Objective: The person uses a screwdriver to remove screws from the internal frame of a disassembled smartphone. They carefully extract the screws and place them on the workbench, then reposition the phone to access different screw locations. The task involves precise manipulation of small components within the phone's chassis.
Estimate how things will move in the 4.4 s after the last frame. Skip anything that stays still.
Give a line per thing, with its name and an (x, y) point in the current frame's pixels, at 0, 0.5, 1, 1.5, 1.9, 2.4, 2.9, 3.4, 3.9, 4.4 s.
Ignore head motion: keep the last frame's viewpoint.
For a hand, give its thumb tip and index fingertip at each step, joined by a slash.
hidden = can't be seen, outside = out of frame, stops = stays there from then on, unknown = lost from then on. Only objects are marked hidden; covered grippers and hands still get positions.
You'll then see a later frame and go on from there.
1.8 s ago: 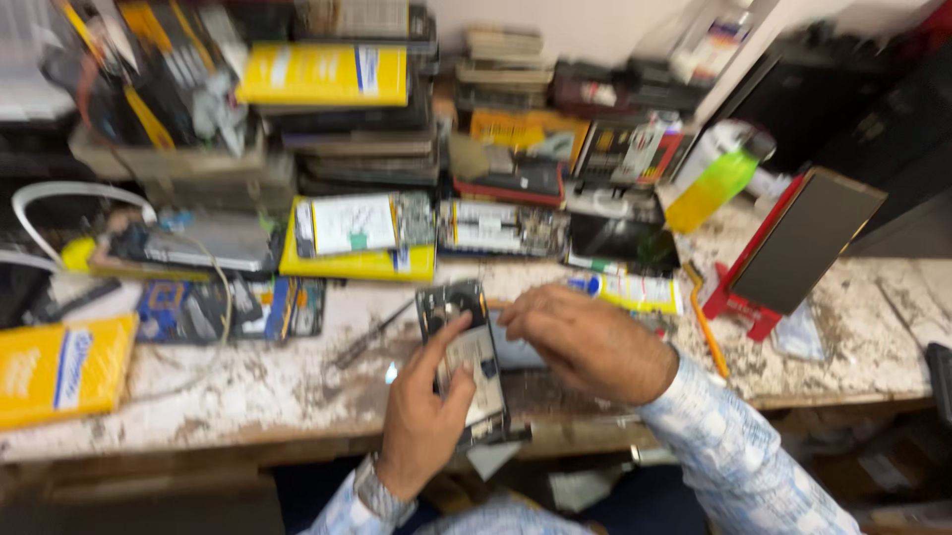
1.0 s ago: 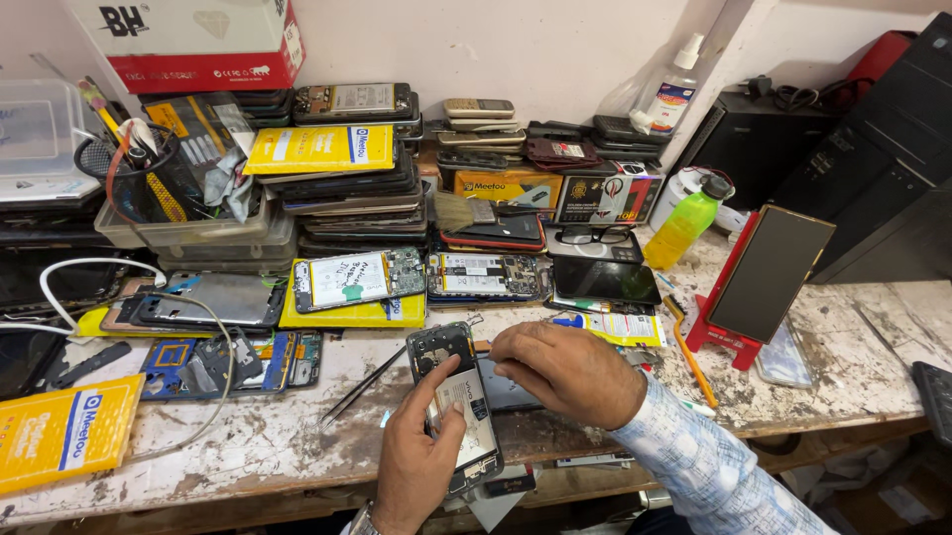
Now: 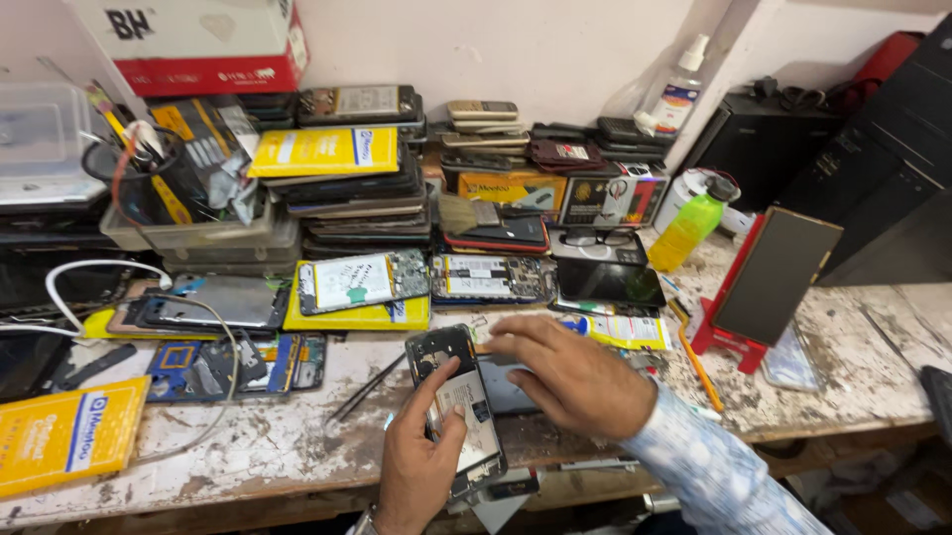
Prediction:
opened black smartphone with white battery: (457, 409) (459, 404) (455, 410) (458, 411) (455, 412) (436, 413) (435, 406) (446, 407) (455, 392) (456, 395)
small silver precision screwdriver: (492, 349) (496, 345) (489, 349) (490, 350) (527, 354) (565, 357) (537, 386) (528, 366) (524, 365) (524, 373)
left hand: (456, 407)/(453, 359) (459, 406)/(455, 358) (458, 412)/(453, 364) (457, 409)/(450, 359) (456, 412)/(449, 366) (437, 419)/(440, 396) (438, 414)/(445, 399) (457, 406)/(455, 382) (458, 385)/(466, 376) (457, 388)/(464, 381)
right hand: (507, 375)/(498, 343) (506, 374)/(495, 351) (500, 367)/(500, 345) (503, 374)/(494, 348) (492, 368)/(496, 347) (554, 360)/(564, 343) (524, 393)/(526, 376) (518, 374)/(527, 354) (509, 375)/(516, 354) (506, 383)/(513, 361)

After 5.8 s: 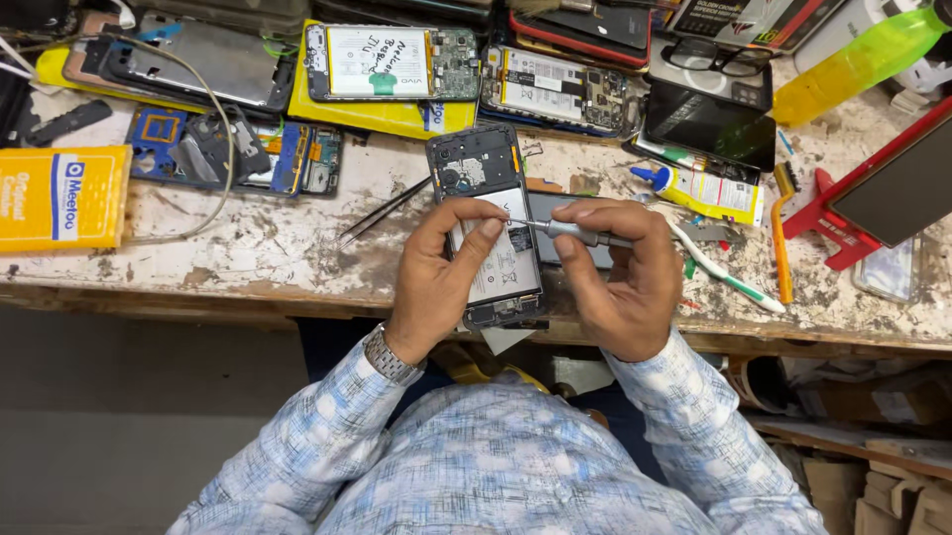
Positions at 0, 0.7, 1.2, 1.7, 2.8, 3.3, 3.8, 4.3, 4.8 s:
opened black smartphone with white battery: (488, 227) (494, 231) (503, 246) (505, 246) (498, 244) (499, 245) (490, 243) (458, 210) (469, 213)
small silver precision screwdriver: (576, 232) (579, 239) (564, 226) (557, 225) (542, 209) (543, 203) (583, 198) (613, 215) (588, 212)
left hand: (496, 226)/(501, 220) (502, 232)/(513, 220) (495, 243)/(455, 155) (499, 246)/(458, 154) (493, 237)/(434, 153) (493, 243)/(437, 163) (477, 236)/(418, 166) (475, 232)/(451, 166) (495, 230)/(499, 214)
right hand: (564, 241)/(589, 221) (569, 249)/(593, 229) (560, 234)/(590, 207) (546, 246)/(556, 217) (546, 214)/(535, 179) (530, 223)/(539, 200) (572, 203)/(581, 186) (594, 219)/(605, 203) (582, 224)/(604, 209)

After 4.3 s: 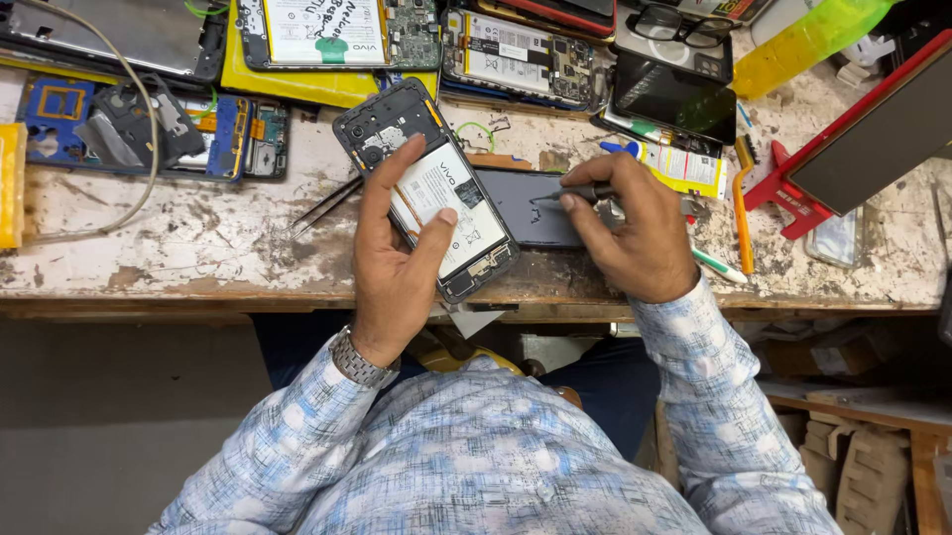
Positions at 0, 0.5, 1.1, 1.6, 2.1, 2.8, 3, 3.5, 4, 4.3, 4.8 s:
opened black smartphone with white battery: (425, 190) (438, 193) (444, 197) (444, 201) (467, 222) (468, 221) (467, 222) (471, 225) stops
small silver precision screwdriver: (589, 192) (565, 190) (542, 207) (544, 212) (547, 154) (574, 143) (567, 142) (566, 145) (561, 133) stops
left hand: (445, 213)/(416, 141) (467, 212)/(471, 193) (467, 211)/(471, 202) (465, 210)/(470, 199) (477, 231)/(495, 202) stops
right hand: (569, 196)/(581, 179) (558, 202)/(582, 186) (538, 218)/(561, 200) (536, 224)/(560, 206) (541, 160)/(560, 149) (566, 148)/(583, 134) (558, 147)/(576, 127) (541, 151)/(560, 125) (550, 147)/(554, 116) (543, 156)/(543, 113) (550, 153)/(545, 111)

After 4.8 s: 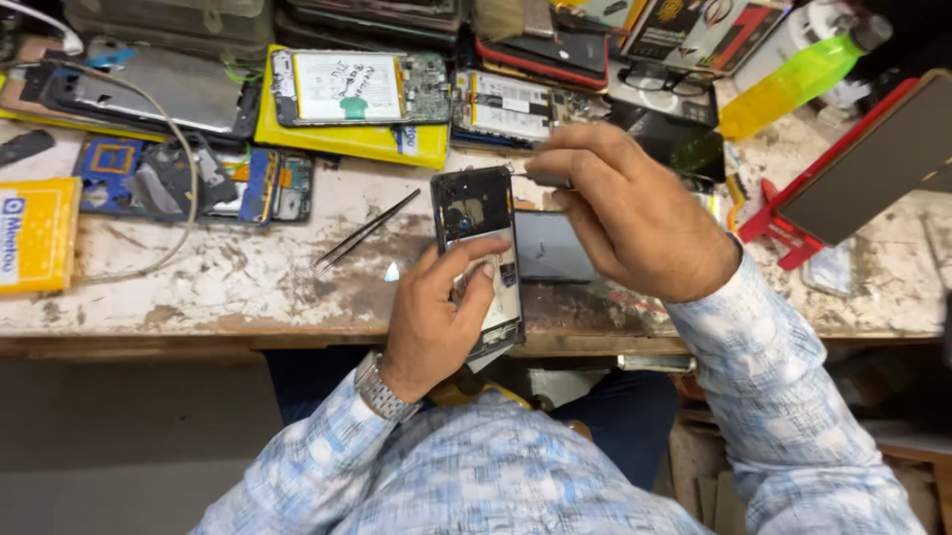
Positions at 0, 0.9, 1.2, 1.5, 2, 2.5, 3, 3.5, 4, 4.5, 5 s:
opened black smartphone with white battery: (479, 262) (480, 250) (480, 257) (478, 255) (477, 257) (476, 257) (479, 257) (477, 264) (475, 262) (449, 244) (423, 233)
small silver precision screwdriver: (556, 177) (552, 161) (555, 171) (559, 165) (554, 162) (554, 162) (558, 162) (560, 161) (546, 167) (585, 193) (562, 246)
left hand: (485, 267)/(503, 241) (483, 262)/(500, 238) (486, 263)/(504, 238) (484, 264)/(500, 240) (486, 263)/(501, 239) (481, 268)/(497, 244) (485, 263)/(502, 241) (484, 269)/(497, 247) (482, 266)/(496, 243) (459, 252)/(459, 229) (447, 248)/(438, 227)
right hand: (551, 189)/(545, 154) (555, 171)/(552, 142) (556, 187)/(558, 159) (544, 181)/(576, 158) (544, 175)/(579, 155) (536, 175)/(556, 149) (530, 172)/(546, 138) (530, 173)/(541, 142) (531, 174)/(534, 144) (560, 197)/(566, 177) (546, 255)/(551, 234)

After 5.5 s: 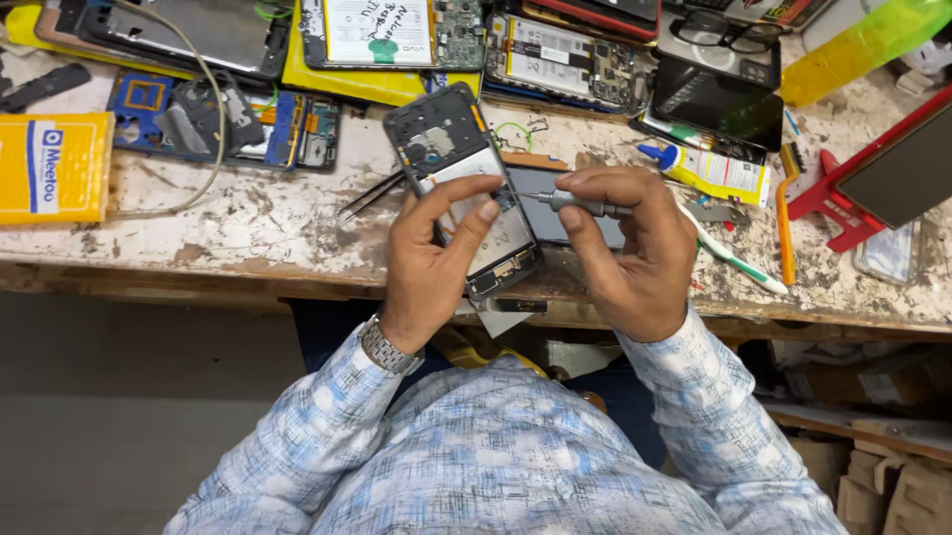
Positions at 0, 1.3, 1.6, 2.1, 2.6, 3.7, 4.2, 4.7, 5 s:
opened black smartphone with white battery: (464, 192) (473, 195) (441, 159) (437, 158) (440, 159) stops
small silver precision screwdriver: (576, 204) (571, 214) (606, 227) (591, 256) (592, 233) (571, 239) (579, 232) stops
left hand: (493, 208)/(496, 184) (493, 208)/(499, 193) (459, 216)/(432, 138) (462, 225)/(426, 135) (462, 228)/(434, 136) (469, 225)/(442, 136) (465, 230)/(438, 140) (469, 225)/(442, 142) (464, 233)/(440, 144)
right hand: (567, 212)/(582, 188) (564, 222)/(580, 204) (600, 239)/(622, 224) (573, 255)/(586, 247) (585, 237)/(604, 226) (566, 249)/(576, 235) (578, 251)/(594, 215) (572, 250)/(562, 215) (571, 241)/(575, 214)

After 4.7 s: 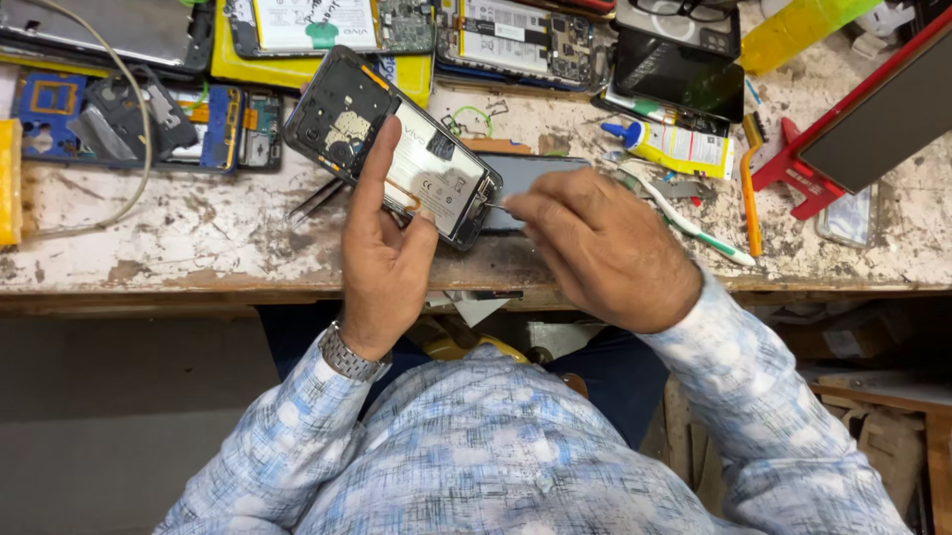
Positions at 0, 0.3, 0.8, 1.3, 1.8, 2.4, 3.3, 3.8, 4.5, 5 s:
opened black smartphone with white battery: (393, 149) (396, 144) (395, 144) (397, 147) (396, 144) (383, 149) (396, 160) (394, 159) (395, 157) (422, 169)
small silver precision screwdriver: (528, 214) (536, 213) (534, 200) (537, 206) (536, 209) (624, 170) (598, 178) (592, 186) (605, 178) (539, 184)
left hand: (427, 213)/(389, 127) (422, 222)/(388, 129) (424, 210)/(384, 113) (422, 215)/(379, 120) (420, 220)/(380, 125) (413, 214)/(368, 125) (422, 219)/(412, 155) (422, 204)/(415, 156) (426, 195)/(420, 153) (454, 200)/(455, 165)
right hand: (532, 235)/(519, 199) (531, 225)/(532, 197) (535, 214)/(528, 180) (537, 223)/(532, 189) (531, 220)/(528, 194) (617, 166)/(631, 150) (598, 179)/(609, 162) (590, 189)/(597, 174) (606, 187)/(624, 171) (539, 190)/(562, 171)

